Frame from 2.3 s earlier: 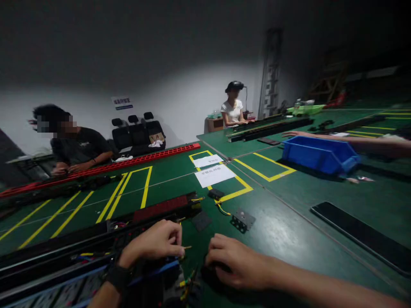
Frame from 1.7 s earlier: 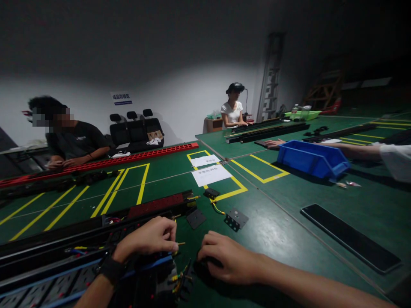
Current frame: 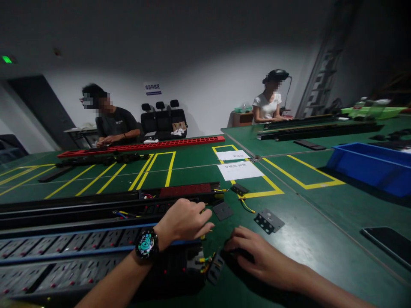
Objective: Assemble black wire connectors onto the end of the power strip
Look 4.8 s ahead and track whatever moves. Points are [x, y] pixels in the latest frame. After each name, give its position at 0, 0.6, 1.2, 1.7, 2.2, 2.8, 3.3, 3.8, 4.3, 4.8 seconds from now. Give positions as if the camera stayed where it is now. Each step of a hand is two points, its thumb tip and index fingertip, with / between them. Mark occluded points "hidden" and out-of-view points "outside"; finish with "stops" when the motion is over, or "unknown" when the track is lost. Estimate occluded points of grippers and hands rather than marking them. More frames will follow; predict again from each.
left hand: [211, 226]/[203, 219] [208, 220]/[201, 223] [207, 218]/[201, 223] stops
right hand: [239, 257]/[225, 256] [236, 253]/[230, 251] [238, 252]/[230, 248] [273, 199]/[273, 201] outside/[408, 228] unknown

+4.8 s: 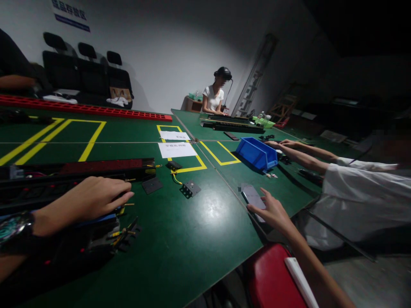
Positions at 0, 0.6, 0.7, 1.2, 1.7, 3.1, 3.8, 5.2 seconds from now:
left hand: [130, 195]/[122, 201] [130, 195]/[123, 201] [130, 195]/[124, 201] [131, 195]/[122, 201] [130, 195]/[121, 201] [124, 185]/[115, 193] stops
right hand: [249, 204]/[258, 188] [247, 201]/[256, 186] [247, 201]/[256, 185] [247, 201]/[253, 187] [247, 200]/[253, 186] [183, 185]/[181, 186] [184, 183]/[187, 184] [171, 194]/[173, 186]

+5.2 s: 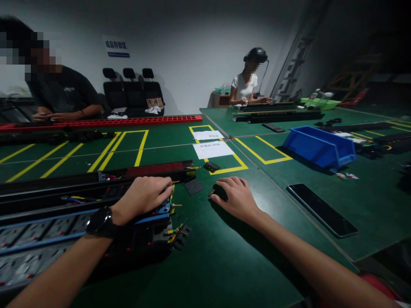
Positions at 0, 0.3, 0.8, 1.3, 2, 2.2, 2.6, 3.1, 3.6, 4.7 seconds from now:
short yellow wire: hidden hidden [218, 188] [212, 193] [209, 201] [202, 213] [206, 182] [195, 173] stops
right hand: [212, 194]/[213, 186] [212, 195]/[210, 195] [219, 186]/[213, 187] [215, 195]/[210, 196] [211, 203]/[210, 203] [204, 213]/[205, 214] [208, 181]/[208, 180] [198, 174]/[198, 169] [198, 173]/[199, 167] [199, 171]/[198, 171]

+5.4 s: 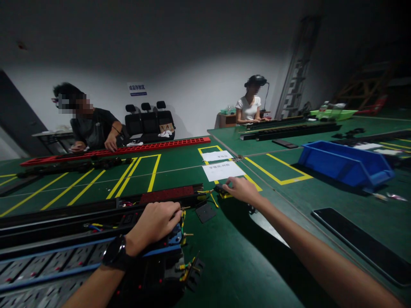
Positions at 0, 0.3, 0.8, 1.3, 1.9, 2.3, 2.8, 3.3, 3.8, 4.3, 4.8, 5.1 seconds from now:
black wire connector with flat plate: [252, 208] [252, 208] [252, 208] [252, 208] [243, 210] [237, 212] [238, 224] [246, 217] [206, 239] [193, 241] stops
black wire connector with flat plate: [205, 211] [205, 211] [203, 212] [207, 214] [211, 220] stops
left hand: [179, 211]/[175, 217] [180, 212]/[175, 218] [179, 211]/[175, 217] [179, 211]/[175, 217] [180, 211]/[175, 218] [180, 210]/[174, 218] [179, 211]/[173, 218] [180, 211]/[174, 218] [185, 230]/[178, 232] [184, 234]/[179, 237] [181, 234]/[180, 239] [180, 227]/[176, 233]
right hand: [224, 185]/[227, 186] [214, 193]/[216, 196] [208, 210]/[201, 204] [205, 211]/[205, 211] [234, 192]/[235, 196] [248, 216]/[242, 219] [250, 225]/[244, 220] [251, 228]/[248, 227] [210, 251]/[209, 250] [205, 255]/[193, 244] [201, 257]/[187, 247] [209, 243]/[195, 238]

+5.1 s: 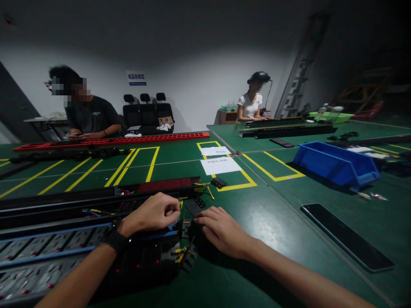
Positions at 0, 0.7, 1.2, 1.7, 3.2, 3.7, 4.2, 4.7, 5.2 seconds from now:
black wire connector with flat plate: [196, 206] [197, 207] [201, 205] [203, 201] [184, 207] stops
left hand: [176, 215]/[173, 221] [175, 201]/[177, 199] [176, 201]/[179, 198] [176, 201]/[179, 199] [175, 204]/[181, 201] [175, 205]/[178, 206] [175, 205]/[180, 203] stops
right hand: [203, 231]/[191, 227] [210, 225]/[200, 211] [212, 221]/[204, 206] [213, 217]/[206, 204] [197, 218]/[183, 210] [198, 218]/[185, 210] [198, 218]/[184, 211] [208, 201]/[200, 199] [221, 186]/[220, 186]

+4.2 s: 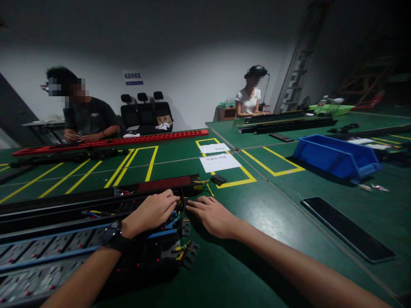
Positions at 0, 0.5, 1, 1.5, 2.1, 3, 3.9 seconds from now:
small black wire connector: [218, 180] [218, 180] [216, 182] [217, 183] [225, 180] [227, 180] [225, 184]
right hand: [198, 215]/[184, 209] [208, 198]/[199, 197] [221, 183]/[219, 183] [221, 181]/[226, 191] [232, 175]/[231, 177] [225, 184]/[225, 185] [223, 186]/[222, 178]

